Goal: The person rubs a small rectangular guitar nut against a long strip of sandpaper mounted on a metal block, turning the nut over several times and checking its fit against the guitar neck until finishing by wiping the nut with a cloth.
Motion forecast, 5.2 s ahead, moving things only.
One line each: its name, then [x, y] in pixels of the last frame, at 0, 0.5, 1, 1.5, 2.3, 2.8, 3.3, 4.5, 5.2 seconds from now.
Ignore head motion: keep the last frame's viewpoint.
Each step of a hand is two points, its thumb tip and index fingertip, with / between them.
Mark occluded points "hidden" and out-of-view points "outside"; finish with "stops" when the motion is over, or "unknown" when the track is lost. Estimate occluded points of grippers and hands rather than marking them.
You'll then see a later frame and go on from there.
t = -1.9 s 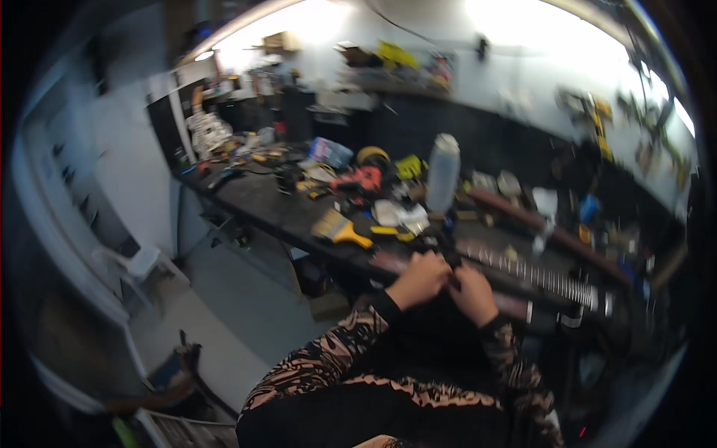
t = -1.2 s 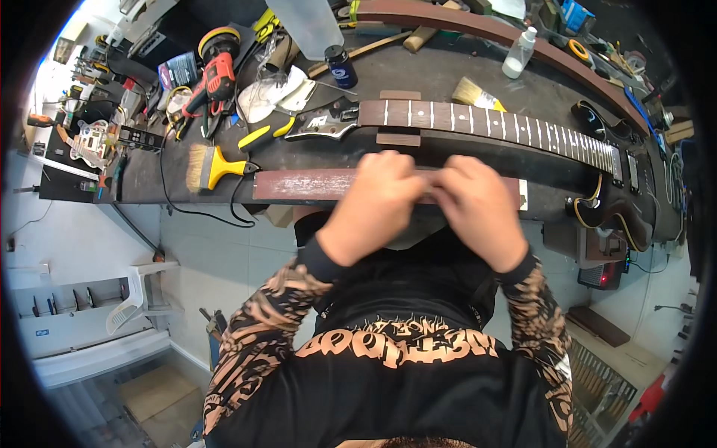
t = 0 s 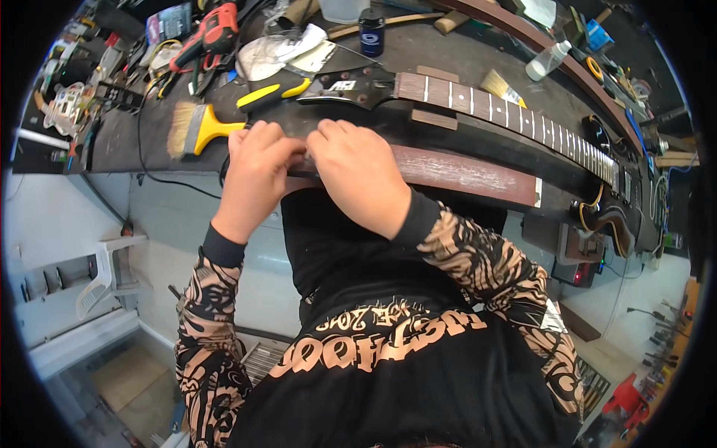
small white rectangular guitar nut: hidden [369, 186] [432, 192] [416, 171] [372, 161] [345, 156] [438, 170] [339, 166] hidden
left hand: [294, 157]/[300, 150] [349, 180]/[362, 178] [412, 201]/[415, 189] [399, 179]/[400, 163] [486, 200]/[483, 192] [322, 162]/[335, 149] [411, 180]/[416, 177] [323, 169]/[326, 161] [276, 158]/[287, 146]
right hand: [322, 160]/[321, 154] [378, 158]/[389, 161] [459, 184]/[459, 182] [446, 180]/[450, 168] [507, 190]/[509, 182] [365, 167]/[367, 160] [458, 179]/[459, 174] [357, 178]/[361, 172] [297, 165]/[298, 160]

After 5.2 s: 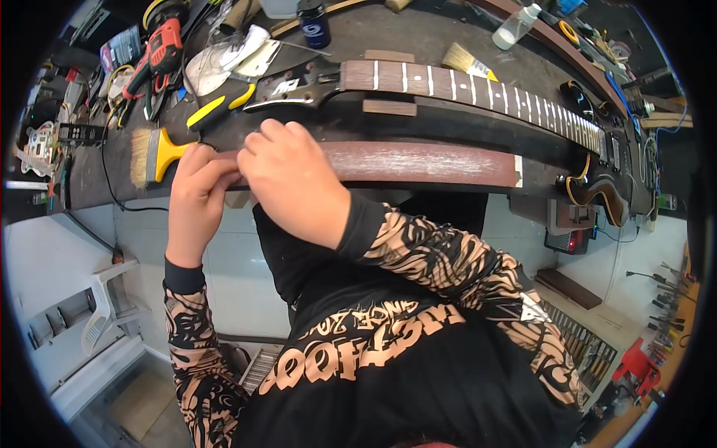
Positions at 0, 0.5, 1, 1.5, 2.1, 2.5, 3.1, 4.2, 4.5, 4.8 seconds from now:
small white rectangular guitar nut: hidden hidden [356, 158] [277, 165] [273, 163] [270, 162] [277, 163] [383, 160] [450, 162] [221, 165]
left hand: [231, 174]/[240, 161] [450, 174]/[456, 169] [333, 169]/[332, 165] [258, 169]/[261, 163] [452, 169]/[455, 167] [256, 164]/[260, 154] [259, 166]/[265, 156] [358, 166]/[360, 161] [426, 161]/[433, 158] [214, 169]/[215, 164]
right hand: [254, 178]/[254, 172] [480, 174]/[485, 172] [379, 165]/[381, 162] [293, 172]/[292, 164] [476, 169]/[481, 165] [284, 164]/[283, 159] [295, 169]/[295, 164] [403, 167]/[411, 166] [461, 162]/[464, 158] [231, 160]/[229, 151]

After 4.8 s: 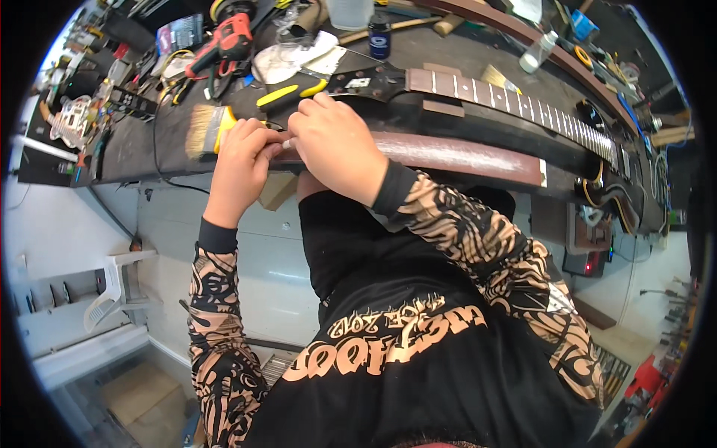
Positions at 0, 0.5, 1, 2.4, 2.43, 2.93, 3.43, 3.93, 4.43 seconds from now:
small white rectangular guitar nut: [287, 143] [357, 191] [397, 205] [428, 228] [429, 223] [439, 176] [408, 80] [407, 83] [408, 86]
left hand: [278, 147]/[280, 143] [342, 197]/[368, 188] [385, 210]/[408, 208] [425, 237]/[428, 216] [426, 240]/[428, 214] [419, 209]/[444, 180] [403, 101]/[408, 53] [399, 104]/[408, 57] [397, 105]/[409, 81]
right hand: [298, 140]/[299, 131] [360, 224]/[352, 170] [404, 182]/[396, 179] [431, 234]/[436, 214] [433, 231]/[437, 211] [442, 179]/[437, 170] [461, 244]/[459, 237] stops

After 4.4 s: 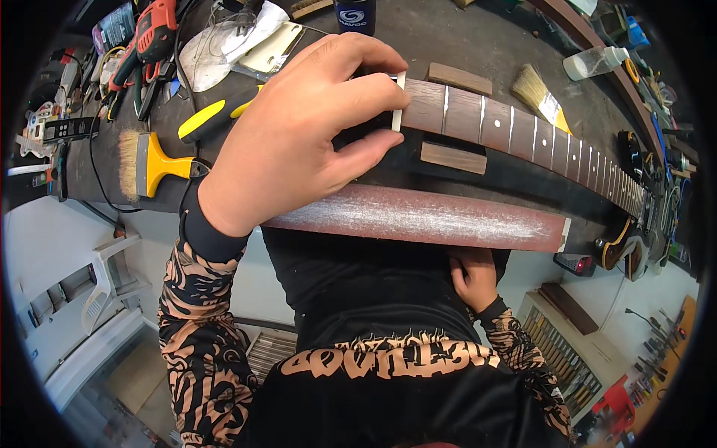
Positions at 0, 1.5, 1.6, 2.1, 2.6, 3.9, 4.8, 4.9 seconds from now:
small white rectangular guitar nut: [399, 103] [398, 103] [398, 104] [396, 105] [394, 100] [332, 97] [453, 209] [449, 208]
left hand: [377, 133]/[400, 97] [390, 119]/[389, 101] [391, 119]/[390, 102] [388, 116]/[384, 92] [383, 117]/[375, 96] [319, 156]/[327, 60] [428, 218]/[438, 201] [429, 215]/[441, 201]
right hand: [453, 263]/[452, 252] [453, 260]/[451, 253] [453, 260]/[451, 253] [453, 260]/[450, 253] [452, 260]/[450, 254] [450, 259]/[448, 252] [472, 220]/[477, 208] [465, 218]/[470, 206]

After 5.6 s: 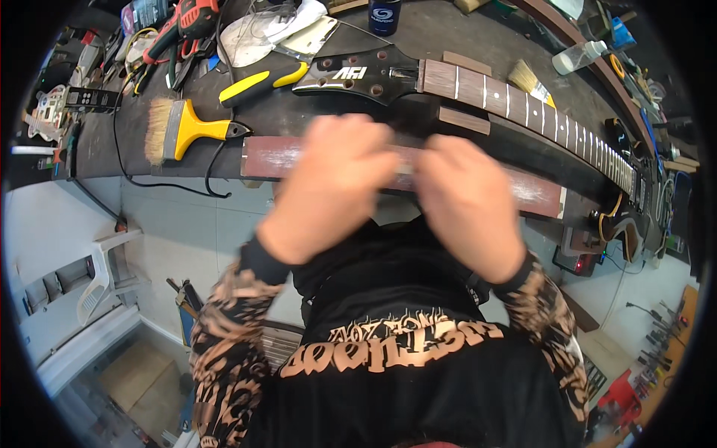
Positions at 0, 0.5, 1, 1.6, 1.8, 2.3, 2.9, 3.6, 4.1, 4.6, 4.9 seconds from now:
small white rectangular guitar nut: [404, 167] [485, 183] [463, 177] [434, 171] [424, 169] [486, 180] [460, 174] [426, 168] [493, 182] [283, 158] hidden
left hand: [367, 175]/[377, 170] [459, 186]/[464, 183] [300, 162]/[308, 154] [531, 193]/[536, 191] [397, 171]/[403, 165] [462, 182]/[466, 177] [255, 158]/[258, 149] [399, 171]/[405, 165] [473, 182]/[474, 178] [269, 160]/[279, 149] [418, 179]/[429, 173]
right hand: [425, 183]/[427, 172] [495, 194]/[504, 189] [340, 176]/[344, 168] [549, 196]/[554, 190] [443, 182]/[447, 176] [499, 191]/[503, 185] [277, 165]/[284, 160] [443, 179]/[446, 172] [503, 189]/[506, 184] [303, 162]/[307, 159] [450, 183]/[453, 179]

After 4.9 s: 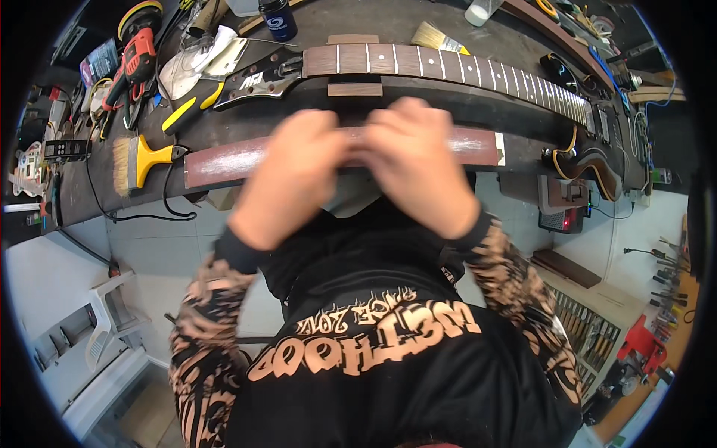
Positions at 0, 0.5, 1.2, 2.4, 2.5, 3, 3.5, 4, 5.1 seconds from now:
left hand: [336, 159]/[343, 150] [239, 166]/[244, 154] [362, 154]/[374, 142] [291, 157]/[307, 141] [398, 151]/[408, 141] [217, 169]/[225, 154] [465, 151]/[463, 146] [283, 154]/[297, 141] [225, 208]/[214, 186]
right hand: [371, 156]/[372, 150] [267, 166]/[267, 158] [396, 151]/[397, 142] [332, 155]/[331, 147] [430, 149]/[431, 141] [241, 163]/[243, 159] [477, 150]/[481, 142] [320, 152]/[322, 147] [241, 180]/[256, 193]

